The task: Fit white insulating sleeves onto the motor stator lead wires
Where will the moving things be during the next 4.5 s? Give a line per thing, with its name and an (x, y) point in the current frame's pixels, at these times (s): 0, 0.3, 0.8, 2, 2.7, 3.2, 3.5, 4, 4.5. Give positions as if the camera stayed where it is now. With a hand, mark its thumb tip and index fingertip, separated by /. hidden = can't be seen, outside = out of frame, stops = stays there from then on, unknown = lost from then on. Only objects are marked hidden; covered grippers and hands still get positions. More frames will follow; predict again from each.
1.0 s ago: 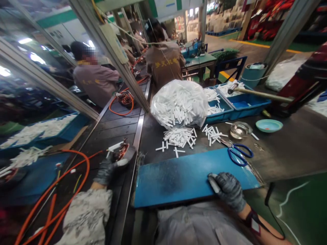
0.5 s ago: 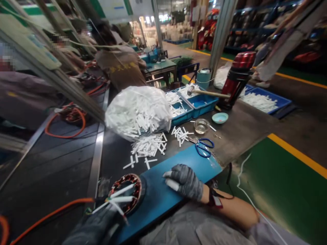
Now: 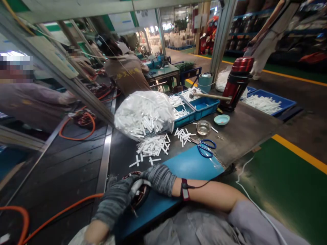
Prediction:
copper-wound stator with orange cable: (137, 189) (136, 193) (136, 194) (142, 192) (142, 189) (141, 190) (143, 189) (146, 187) (139, 181)
left hand: (135, 180)/(140, 176) (132, 187)/(135, 185) (138, 189)/(138, 186) (143, 182)/(138, 181) (146, 179)/(144, 168) (140, 188)/(145, 186) (144, 187)/(147, 185) (154, 183)/(154, 173) (129, 197)/(136, 184)
right hand: (139, 183)/(142, 179) (142, 188)/(149, 185) (142, 195)/(135, 192) (148, 178)/(142, 175) (157, 183)/(151, 179) (144, 188)/(142, 190) (142, 189)/(147, 190) (157, 182)/(158, 178) (149, 197)/(149, 187)

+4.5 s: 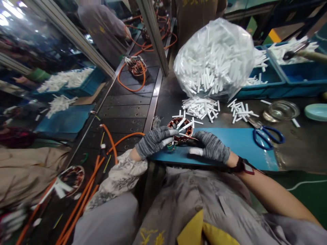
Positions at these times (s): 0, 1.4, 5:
copper-wound stator with orange cable: (181, 131) (183, 128) (86, 136)
left hand: (171, 138)/(177, 132) (186, 143)/(188, 132) (165, 114)/(164, 111)
right hand: (187, 147)/(186, 140) (208, 136)/(206, 132) unknown

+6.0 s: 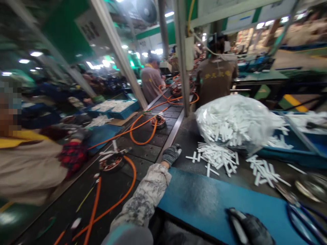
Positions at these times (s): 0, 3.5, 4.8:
copper-wound stator with orange cable: (158, 122) (158, 122) (148, 136)
left hand: (179, 150)/(179, 147) (180, 150)/(180, 146) (154, 143)/(150, 132)

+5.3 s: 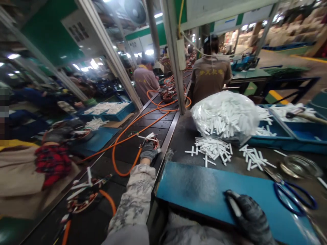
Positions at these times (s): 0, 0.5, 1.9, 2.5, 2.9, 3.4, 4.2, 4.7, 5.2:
copper-wound stator with orange cable: (165, 148) (192, 170) (198, 182) (199, 182) (199, 182) (199, 181) (199, 182) (199, 186) (198, 186)
right hand: (234, 201)/(226, 194) (231, 197)/(227, 192) (214, 181)/(221, 193) (214, 190)/(207, 180) (203, 183)/(199, 183) (207, 182)/(204, 172) (213, 192)/(205, 182) (205, 184)/(198, 183) (204, 184)/(200, 185)

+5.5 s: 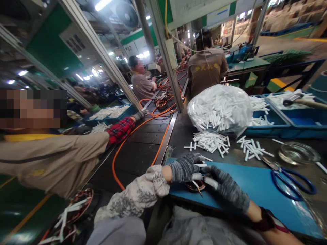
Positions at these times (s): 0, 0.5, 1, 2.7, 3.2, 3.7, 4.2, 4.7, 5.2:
copper-wound stator with orange cable: (195, 179) (197, 178) (190, 171) (186, 165) (186, 166) (183, 167) (183, 166) (184, 166) (154, 164)
white insulating sleeve: hidden hidden hidden hidden (229, 162) (206, 171) (200, 171) (201, 172) (157, 153)
left hand: (202, 179)/(203, 170) (214, 177)/(210, 173) (191, 162)/(189, 146) (193, 174)/(192, 167) (193, 172)/(195, 168) (194, 174)/(196, 170) (192, 173)/(194, 168) (196, 179)/(194, 167) (158, 166)/(151, 157)
right hand: (204, 177)/(200, 172) (208, 176)/(209, 175) (207, 178)/(203, 164) unknown

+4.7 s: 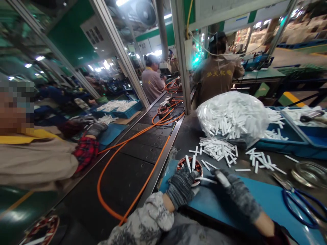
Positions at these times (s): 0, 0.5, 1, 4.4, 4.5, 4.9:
copper-wound stator with orange cable: (190, 171) (159, 165) (117, 169) (99, 190) stops
white insulating sleeve: (206, 180) (163, 154) (129, 157) (112, 179) stops
white insulating sleeve: (243, 170) (243, 170) (241, 169) hidden (253, 199) (238, 193)
left hand: (199, 185)/(198, 173) (161, 166)/(155, 156) (127, 167)/(119, 159) (182, 157)/(185, 152) stops

